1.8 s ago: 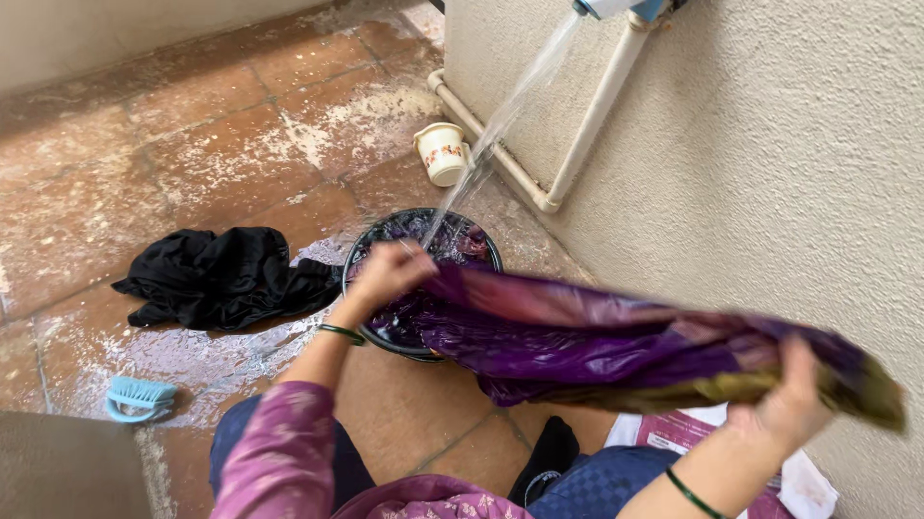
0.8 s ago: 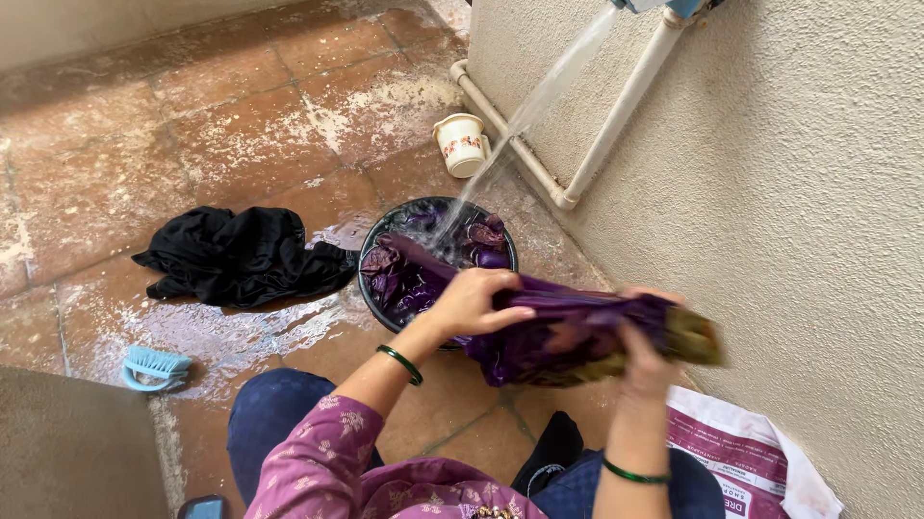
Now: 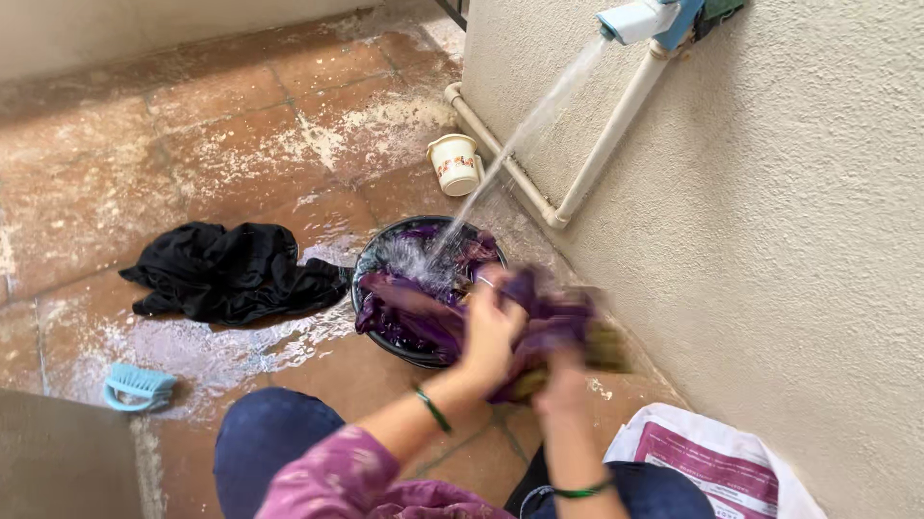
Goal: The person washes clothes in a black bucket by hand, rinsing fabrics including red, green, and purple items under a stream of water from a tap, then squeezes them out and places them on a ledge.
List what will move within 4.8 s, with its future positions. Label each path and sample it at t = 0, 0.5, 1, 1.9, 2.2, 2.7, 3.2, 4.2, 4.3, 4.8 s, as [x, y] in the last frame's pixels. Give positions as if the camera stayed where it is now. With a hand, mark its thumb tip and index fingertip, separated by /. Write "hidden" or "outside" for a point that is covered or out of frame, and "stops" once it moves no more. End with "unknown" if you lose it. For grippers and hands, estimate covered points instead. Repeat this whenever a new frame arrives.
purple cloth with olive-gold border: [531, 329] [540, 342] [596, 354] [547, 341] [578, 354] [547, 327] [512, 324] [483, 307] [484, 312] [513, 315]
left hand: [512, 287]/[509, 266] [532, 323]/[556, 293] [427, 297]/[432, 284] [518, 336]/[520, 303] [463, 346]/[457, 337] [412, 257]/[401, 246] [373, 255]/[376, 256] [352, 246]/[358, 245] [389, 269]/[387, 259] [698, 14]/outside
right hand: [535, 337]/[557, 305] [566, 338]/[594, 298] [732, 350]/[760, 342] [594, 330]/[627, 304] [674, 335]/[713, 316] [676, 325]/[718, 310] [620, 314]/[669, 296] [571, 303]/[600, 277] [550, 304]/[577, 275] [517, 311]/[548, 283]

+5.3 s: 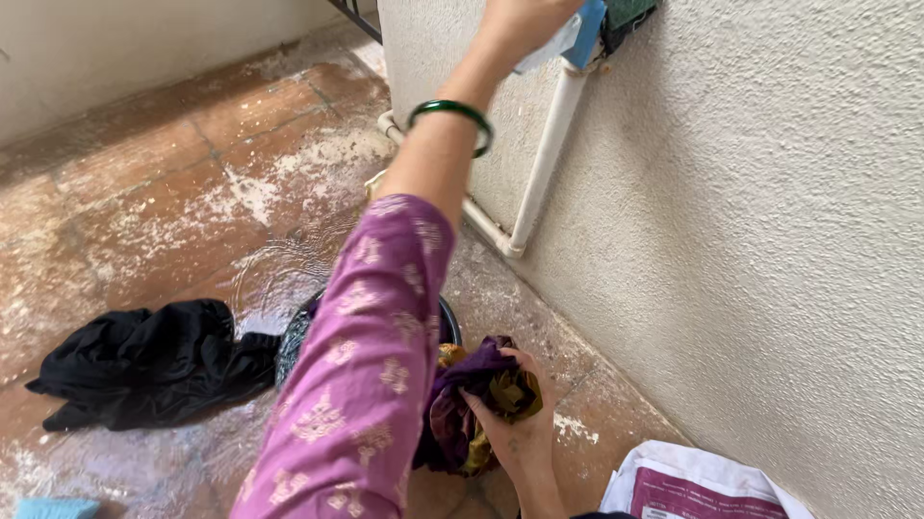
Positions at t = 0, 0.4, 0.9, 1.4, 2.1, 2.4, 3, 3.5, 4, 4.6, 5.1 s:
purple cloth with olive-gold border: [474, 401] [463, 407] [459, 429] [477, 436] [445, 421] [449, 415] [408, 472] [436, 465] [536, 449] [521, 446] [449, 449]
blue and white tap: [572, 32] [559, 33] [528, 67] [457, 144] stops
left hand: outside/[564, 13] [550, 4]/outside [418, 385]/[423, 353] [420, 451]/[417, 424] [341, 377]/[332, 368] [340, 385]/[341, 372] [422, 459]/[423, 418] [397, 446]/[405, 416] [354, 401]/[345, 390] [333, 364]/[337, 359] [466, 441]/[470, 405]
right hand: [465, 393]/[496, 357] [456, 397]/[485, 359] [488, 442]/[524, 402] [554, 441]/[585, 405] [556, 392]/[582, 369] [558, 397]/[584, 370] outside/[433, 418] [459, 487]/[483, 447] [683, 470]/[722, 458] [705, 446]/[722, 419] [465, 482]/[518, 390]

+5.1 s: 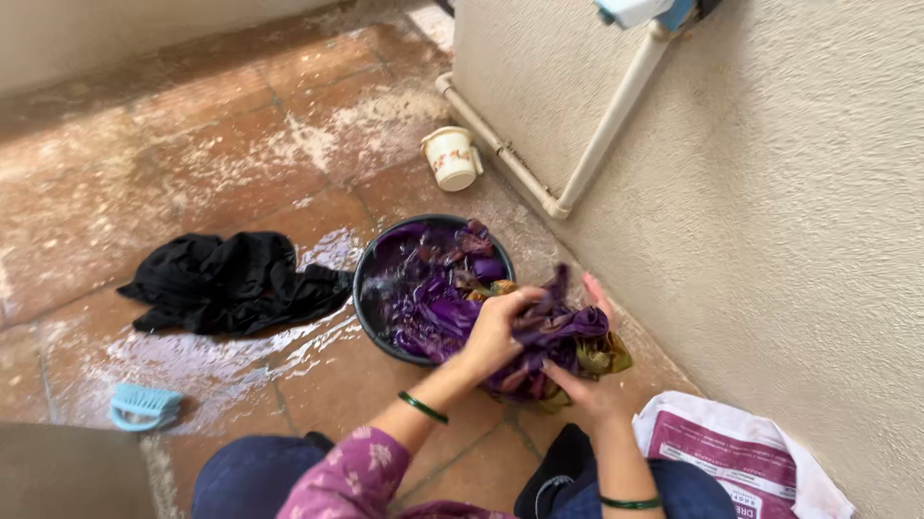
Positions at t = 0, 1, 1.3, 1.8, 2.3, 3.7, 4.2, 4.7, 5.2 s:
purple cloth with olive-gold border: [527, 334] [579, 344] [565, 331] [548, 340] [551, 340] [505, 357] [525, 342] [526, 340] [535, 335]
left hand: [541, 330]/[547, 301] [491, 331]/[475, 314] [447, 277]/[448, 273] [429, 308]/[428, 287] [441, 333]/[425, 324] [476, 361]/[504, 333] [451, 310]/[452, 300] [436, 315]/[439, 300] [421, 293]/[422, 273]
right hand: [539, 361]/[593, 289] [643, 353]/[680, 321] [660, 332]/[695, 311] [637, 335]/[671, 310] [627, 332]/[662, 306] [512, 403]/[539, 328] [558, 386]/[603, 314] [569, 393]/[619, 322] [591, 365]/[660, 303]

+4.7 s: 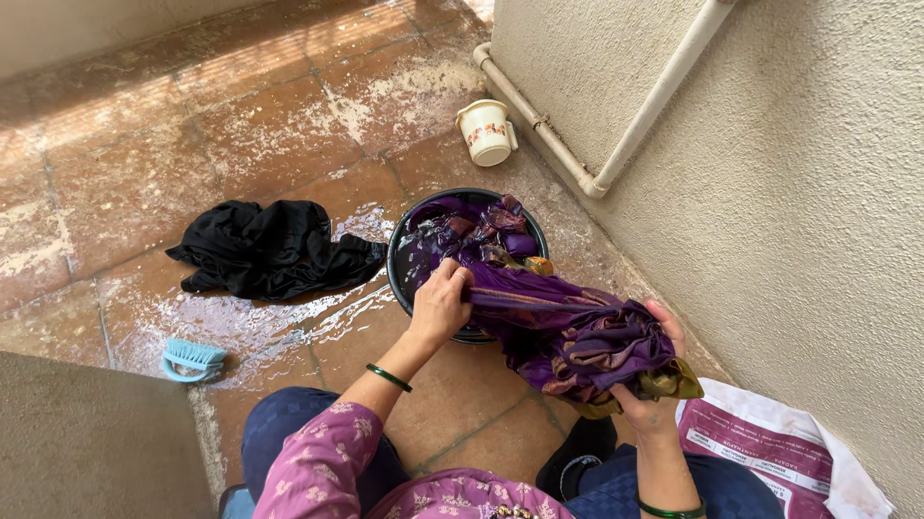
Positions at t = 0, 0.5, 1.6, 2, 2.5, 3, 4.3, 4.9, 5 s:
purple cloth with olive-gold border: [556, 324] [565, 319] [508, 327] [527, 322] [566, 318] [558, 309] [466, 266] [316, 274] [312, 273]
left hand: [465, 296]/[469, 281] [451, 274]/[453, 254] [519, 296]/[530, 296] [505, 312]/[527, 286] [445, 291]/[439, 280] [389, 222]/[402, 210] [453, 288]/[469, 259] [172, 251]/[195, 232] [168, 255]/[192, 235]
right hand: [600, 378]/[654, 309] [625, 350]/[701, 291] [521, 370]/[535, 299] [543, 357]/[569, 283] [649, 324]/[700, 278] [640, 345]/[691, 272] [389, 317]/[411, 216] [490, 357]/[506, 293] [469, 348]/[485, 293]

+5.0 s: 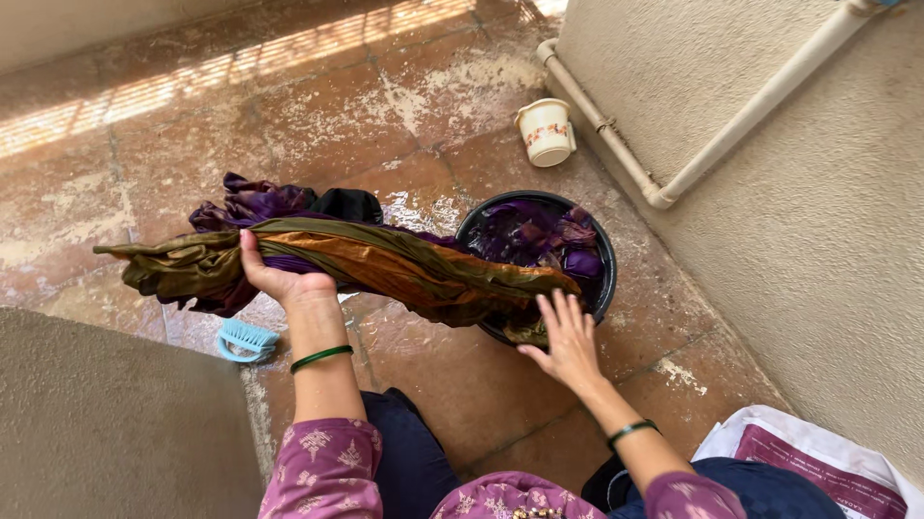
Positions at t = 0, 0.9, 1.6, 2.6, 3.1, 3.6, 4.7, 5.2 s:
purple cloth with olive-gold border: [375, 264] [364, 259] [420, 247] [505, 259] [506, 259] [503, 283] [513, 263] [515, 289]
left hand: [241, 237]/[264, 217] [245, 232]/[263, 213] [351, 221]/[367, 203] [520, 268]/[502, 245] [517, 294]/[502, 283] [514, 302]/[501, 293] [488, 274]/[475, 261] [505, 299]/[496, 295]
right hand: [521, 352]/[542, 297] [450, 313]/[445, 248] [564, 317]/[556, 250] [517, 310]/[521, 294] [533, 294]/[519, 248] [518, 307]/[516, 291] [503, 329]/[506, 287] [510, 322]/[511, 303]

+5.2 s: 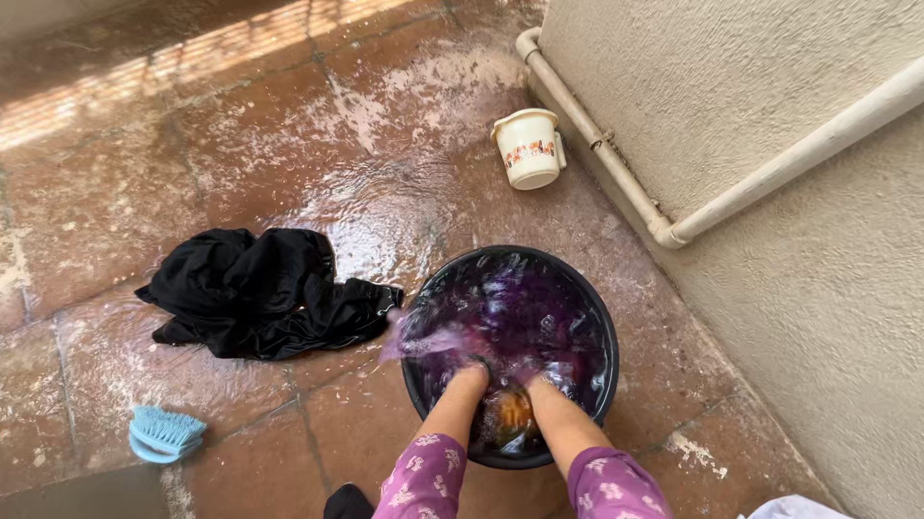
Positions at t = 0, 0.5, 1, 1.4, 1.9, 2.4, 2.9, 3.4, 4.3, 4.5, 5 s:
purple cloth with olive-gold border: [505, 346] [482, 338] [325, 393] [271, 389] [345, 340] [362, 389] [334, 379] [352, 347] [394, 422] [388, 438] [462, 426]
left hand: [494, 355]/[483, 348] [450, 330]/[427, 326] [158, 393]/[168, 365] outside/[10, 387] [111, 374]/[151, 316] [391, 344]/[404, 297] [338, 383]/[350, 339] [373, 347]/[357, 328] [317, 375]/[438, 428] [306, 411]/[439, 467] outside/[516, 509]
right hand: [500, 396]/[501, 366] [517, 359]/[507, 331] [445, 451]/[440, 344] [404, 384]/[398, 329] [555, 320]/[549, 288] [364, 500]/[310, 352] [396, 431]/[408, 330] [481, 393]/[458, 322] [433, 345]/[410, 323] [411, 360]/[393, 340] [555, 227]/[515, 191]

